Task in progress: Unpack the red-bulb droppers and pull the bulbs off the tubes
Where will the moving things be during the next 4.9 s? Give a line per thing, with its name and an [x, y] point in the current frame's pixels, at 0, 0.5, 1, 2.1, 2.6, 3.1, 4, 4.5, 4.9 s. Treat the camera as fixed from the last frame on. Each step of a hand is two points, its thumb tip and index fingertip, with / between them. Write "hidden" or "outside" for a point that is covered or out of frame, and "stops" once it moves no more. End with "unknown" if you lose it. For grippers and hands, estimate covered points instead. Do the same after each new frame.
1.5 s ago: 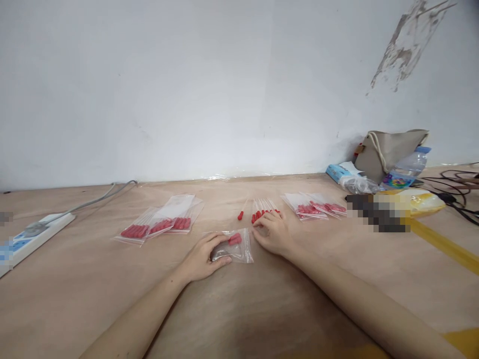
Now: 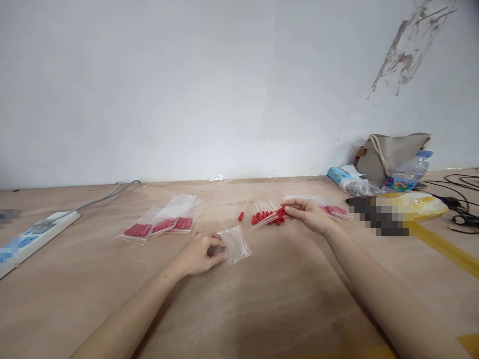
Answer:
clear zip bag: [231, 246] [231, 249] [231, 249] [231, 249] [231, 249] [231, 249] [231, 249] [225, 247] [221, 259]
bunch of red-bulb droppers: [272, 216] [253, 213] [250, 216] stops
left hand: [226, 252]/[229, 245] [250, 218]/[246, 214] [247, 214]/[245, 211] [244, 212]/[239, 213] [246, 210]/[243, 202] [244, 211]/[242, 207] [242, 211]/[241, 215] [227, 262]/[235, 241] [219, 248]/[215, 247]
right hand: [286, 210]/[282, 206] [258, 211]/[249, 207] [258, 221]/[253, 218] [280, 234]/[275, 234] [279, 235]/[274, 235] [279, 234]/[274, 234] [278, 235]/[274, 235] [251, 271]/[239, 249] [252, 263]/[241, 248]

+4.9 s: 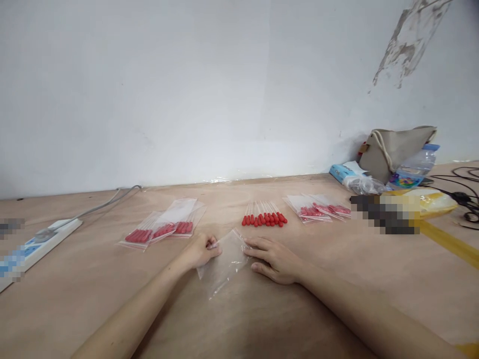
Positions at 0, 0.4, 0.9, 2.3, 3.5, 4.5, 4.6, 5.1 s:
clear zip bag: [223, 263] [174, 206] [177, 212] stops
clear zip bag: [162, 224] [162, 224] [159, 230] [229, 249] [225, 249] [241, 257] stops
left hand: [221, 252]/[217, 251] [172, 204]/[166, 205] [177, 244]/[183, 240] [248, 264]/[248, 266] [244, 254]/[247, 257] [238, 267]/[244, 249] stops
right hand: [255, 268]/[243, 252] [256, 264]/[248, 254] [257, 263]/[249, 256] [260, 255]/[256, 258] [256, 255]/[249, 257] [260, 250]/[254, 242] [259, 258]/[253, 242] [256, 268]/[249, 249]

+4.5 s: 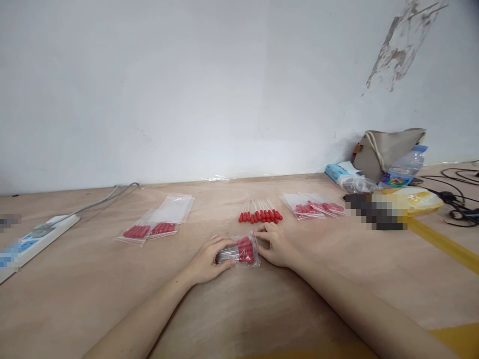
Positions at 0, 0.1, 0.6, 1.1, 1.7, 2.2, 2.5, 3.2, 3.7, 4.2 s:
bunch of red-bulb droppers: [241, 247] [241, 247] [241, 245] [243, 246] [272, 224] [246, 214] [243, 215] [247, 213] stops
left hand: [234, 261]/[240, 244] [234, 259]/[239, 243] [235, 259]/[238, 243] [235, 258]/[237, 243] [231, 254]/[234, 239] [240, 215]/[239, 210] [240, 217]/[240, 212] [235, 238]/[241, 230] [233, 261]/[239, 243] [234, 262]/[239, 245]
right hand: [255, 245]/[250, 238] [254, 252]/[249, 237] [251, 262]/[245, 244] [247, 253]/[249, 244] [279, 217]/[279, 214] [253, 208]/[246, 205] [248, 218]/[241, 216] [261, 242]/[257, 242] [250, 251]/[250, 250] [252, 255]/[245, 254]

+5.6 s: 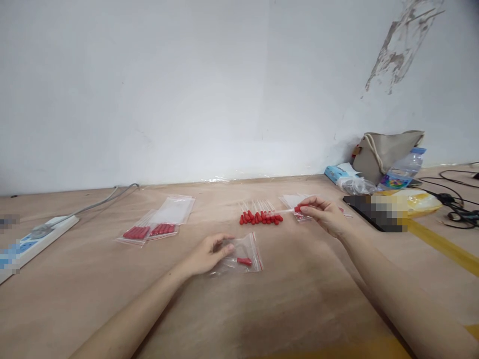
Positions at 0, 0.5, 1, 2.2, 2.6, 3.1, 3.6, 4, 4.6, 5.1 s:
bunch of red-bulb droppers: [292, 210] [254, 207] [247, 214] [249, 215] [245, 216] stops
red-bulb dropper: [240, 261] [240, 261] [240, 261] [240, 261] [240, 261] [240, 262] [238, 262] [239, 261] [237, 261] [265, 236]
left hand: [233, 246]/[237, 237] [253, 220]/[246, 205] [240, 216]/[241, 207] [242, 213]/[246, 211] [241, 213]/[242, 211] [231, 261]/[239, 246] [232, 265]/[240, 248] [231, 264]/[238, 247] [231, 264]/[238, 246] [221, 270]/[227, 248]
right hand: [300, 210]/[300, 206] [258, 208]/[257, 206] [254, 215]/[250, 212] [258, 215]/[250, 211] [253, 218]/[248, 216] [260, 252]/[257, 255] [252, 240]/[252, 245] [255, 255]/[257, 247] [246, 264]/[247, 264] [271, 236]/[273, 232]

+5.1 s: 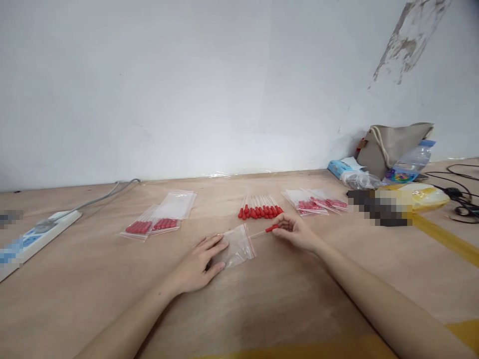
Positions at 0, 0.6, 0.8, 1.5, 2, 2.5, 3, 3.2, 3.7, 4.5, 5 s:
clear zip bag: [234, 248] [227, 250] [226, 252] [218, 257] [175, 206] stops
clear zip bag: [167, 219] [167, 219] [167, 219] [167, 219] [167, 219] [164, 222] [212, 257] [227, 253] [231, 249] [234, 255] [233, 258]
red-bulb dropper: [267, 230] [254, 204] [250, 207] [249, 207] hidden hidden hidden hidden hidden hidden hidden
left hand: [223, 264]/[229, 243] [234, 260]/[248, 250] [234, 263]/[248, 252] [211, 245]/[205, 247] [168, 203]/[162, 200] [167, 233]/[167, 234] [238, 250]/[235, 258] [248, 246]/[248, 243] [248, 257]/[244, 236] [253, 247]/[256, 244] [246, 241]/[252, 243]
right hand: [273, 231]/[275, 227] [254, 206]/[254, 205] [248, 210]/[252, 210] [255, 246]/[252, 248] [255, 245]/[255, 248] [256, 246]/[255, 248] [256, 245]/[253, 245] [263, 237]/[260, 234] [251, 249]/[255, 253] [248, 248]/[255, 254] [256, 246]/[250, 247]

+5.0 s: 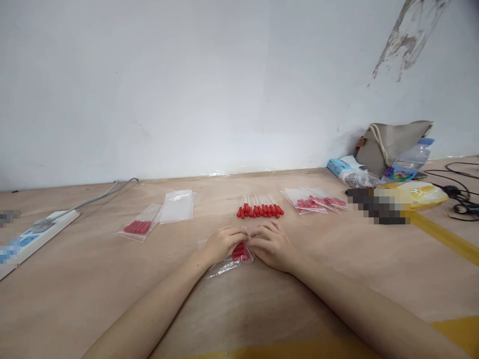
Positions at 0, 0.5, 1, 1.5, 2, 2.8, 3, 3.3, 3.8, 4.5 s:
bunch of red-bulb droppers: hidden hidden [240, 245] [240, 244] [250, 236] [272, 188] [258, 195] [253, 201] [253, 206] [248, 209]
left hand: [244, 239]/[250, 242] [246, 244]/[248, 246] [238, 238]/[248, 237] [229, 256]/[234, 237] [229, 255]/[233, 237] [229, 244]/[230, 230] [239, 216]/[235, 214] [252, 206]/[245, 211] [239, 203]/[237, 211] [237, 210]/[235, 211]
right hand: [255, 245]/[249, 246] [255, 244]/[251, 251] [255, 241]/[248, 241] [246, 253]/[248, 243] [254, 243]/[254, 234] [278, 191]/[280, 186] [262, 198]/[259, 194] [259, 203]/[254, 199] [257, 205]/[258, 205] [256, 205]/[256, 207]

